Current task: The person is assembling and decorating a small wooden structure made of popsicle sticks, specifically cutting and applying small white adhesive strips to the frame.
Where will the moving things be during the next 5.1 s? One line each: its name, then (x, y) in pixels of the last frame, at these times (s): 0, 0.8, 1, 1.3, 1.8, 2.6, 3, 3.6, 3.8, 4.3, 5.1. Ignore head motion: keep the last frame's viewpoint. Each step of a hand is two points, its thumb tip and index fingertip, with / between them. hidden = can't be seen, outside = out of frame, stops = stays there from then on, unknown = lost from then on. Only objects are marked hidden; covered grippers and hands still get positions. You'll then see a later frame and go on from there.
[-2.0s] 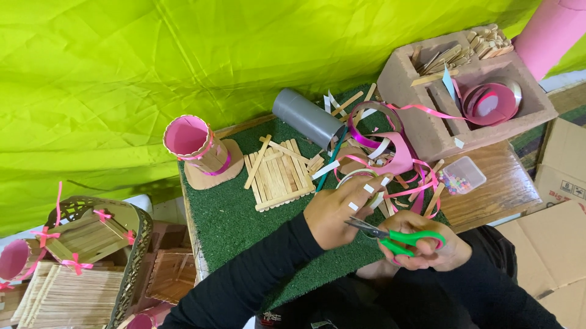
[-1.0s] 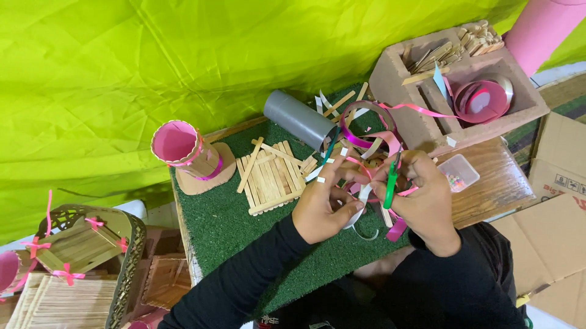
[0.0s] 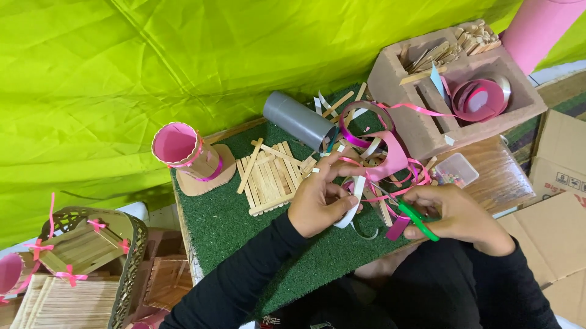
green-handled scissors: (408, 214) (405, 211) (404, 210) (405, 210) (425, 207) (406, 164) (424, 167) (411, 158) (417, 156) (395, 188) (410, 221)
white adhesive tape roll: (350, 201) (352, 203) (351, 203) (351, 203) (351, 202) (356, 205) (357, 201) (358, 221) (358, 218) (356, 196) (345, 210)
left hand: (356, 200)/(344, 146) (357, 202)/(348, 150) (357, 203)/(350, 154) (357, 202)/(352, 153) (357, 209)/(352, 149) (359, 209)/(357, 156) (356, 211)/(359, 160) (367, 222)/(370, 161) (367, 223)/(367, 164) (358, 205)/(347, 146) (354, 199)/(329, 135)
right hand: (401, 235)/(403, 218) (402, 233)/(396, 211) (401, 232)/(396, 212) (401, 230)/(396, 213) (422, 235)/(413, 206) (383, 175)/(407, 154) (385, 173)/(415, 150) (374, 160)/(405, 143) (374, 161)/(410, 141) (373, 192)/(389, 170) (406, 247)/(402, 225)

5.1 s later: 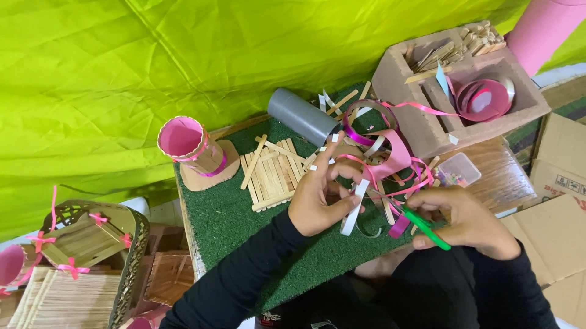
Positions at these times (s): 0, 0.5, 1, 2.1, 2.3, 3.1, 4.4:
green-handled scissors: (414, 219) (414, 216) (412, 216) (428, 165) (410, 163) (384, 173) (394, 182)
white adhesive tape roll: (351, 207) (349, 210) (350, 210) (357, 201) (359, 201) (358, 208) (367, 212)
left hand: (359, 196)/(336, 132) (362, 201)/(341, 136) (362, 203)/(341, 135) (360, 211)/(351, 144) (359, 215)/(357, 151) (361, 214)/(356, 154) (292, 162)/(226, 108)
right hand: (410, 245)/(405, 223) (414, 242)/(401, 216) (413, 244)/(403, 222) (403, 178)/(420, 155) (388, 178)/(403, 154) (358, 182)/(373, 154) (382, 190)/(390, 167)

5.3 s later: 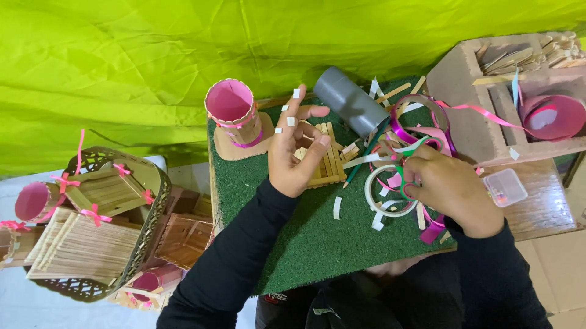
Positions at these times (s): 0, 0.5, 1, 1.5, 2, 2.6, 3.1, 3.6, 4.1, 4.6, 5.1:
green-handled scissors: (403, 161) (430, 156) stops
short popsicle stick piece: hidden hidden hidden hidden (340, 159) (341, 142) (347, 151) (354, 148) (333, 137) stops
left hand: (324, 135)/(299, 89) (323, 138)/(312, 89) (325, 146)/(330, 113) (321, 135)/(320, 114) (321, 134)/(320, 113) (337, 144)/(330, 116) (347, 157)/(351, 136) (344, 153)/(358, 140) (333, 141)/(329, 124) (330, 140)/(315, 116) (337, 143)/(318, 121)
right hand: (409, 190)/(413, 184) (353, 163)/(349, 167) (364, 134)/(358, 135) (346, 169)/(347, 173) (343, 175)/(347, 171) (345, 148)/(355, 137) (362, 139)/(358, 125) (365, 131)/(366, 133) (359, 143)/(361, 140) (345, 140)/(347, 136) (343, 139)/(346, 135)

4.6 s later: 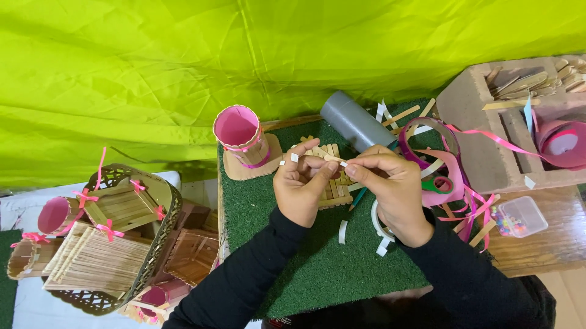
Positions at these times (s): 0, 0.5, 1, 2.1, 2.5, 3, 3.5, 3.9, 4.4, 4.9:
short popsicle stick piece: (334, 161) (337, 162) (341, 169) (340, 173) (341, 174) (348, 181) (352, 188) stops
left hand: (333, 165)/(318, 141) (339, 168)/(321, 146) (344, 176)/(328, 164) (336, 174)/(316, 135) (338, 178)/(320, 134) (346, 184)/(333, 136) (354, 190)/(339, 138) (351, 190)/(341, 140) stops
right hand: (346, 167)/(349, 163) (344, 166)/(347, 162) (349, 167)/(353, 162) (341, 181)/(349, 178) (347, 183)/(362, 187) (349, 194)/(368, 199) (349, 201)/(364, 203) (358, 191)/(370, 191) (356, 187)/(366, 186) (352, 188)/(372, 203)

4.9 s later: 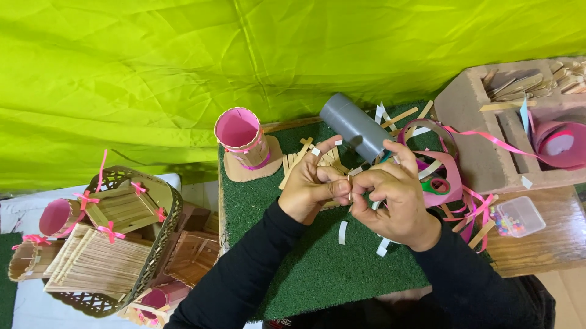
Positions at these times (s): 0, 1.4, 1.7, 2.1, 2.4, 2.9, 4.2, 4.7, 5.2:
short popsicle stick piece: (350, 188) (352, 188) (354, 190) (351, 191) (353, 193) (354, 194) (347, 189) (349, 176) (355, 190)
left hand: (349, 187)/(338, 144) (354, 190)/(337, 139) (356, 192)/(339, 141) (352, 191)/(340, 141) (353, 195)/(342, 145) (354, 195)/(343, 145) (347, 188)/(334, 136) (352, 183)/(321, 132) (339, 183)/(321, 132)
right hand: (352, 188)/(372, 202) (352, 202)/(375, 210) (351, 203)/(368, 209) (353, 192)/(355, 191) (357, 191)/(362, 200) (356, 191)/(359, 199) (403, 176)/(398, 185) (355, 177)/(356, 162) (358, 182)/(352, 176)

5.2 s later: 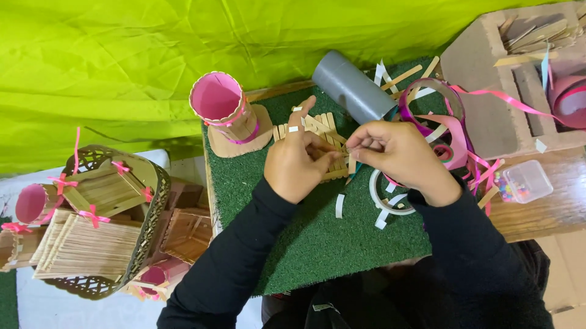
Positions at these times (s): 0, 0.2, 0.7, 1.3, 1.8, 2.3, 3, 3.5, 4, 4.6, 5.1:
short popsicle stick piece: (353, 163) (349, 165) (343, 165) (342, 166) (342, 166) (341, 162) (340, 156) stops
left hand: (335, 156)/(313, 99) (330, 163)/(323, 112) (327, 173)/(335, 119) (323, 172)/(337, 120) (323, 170)/(340, 125) (328, 172)/(349, 133) (328, 175)/(339, 133) (327, 162)/(326, 124) (325, 163)/(324, 124) (325, 162)/(323, 123) (321, 155)/(317, 117)
right hand: (355, 154)/(349, 147) (350, 157)/(350, 149) (350, 155)/(354, 143) (354, 157)/(353, 143) (343, 157)/(353, 143) (340, 154)/(351, 141) (349, 172)/(353, 153) (347, 174)/(351, 154) (357, 170)/(351, 150) stops

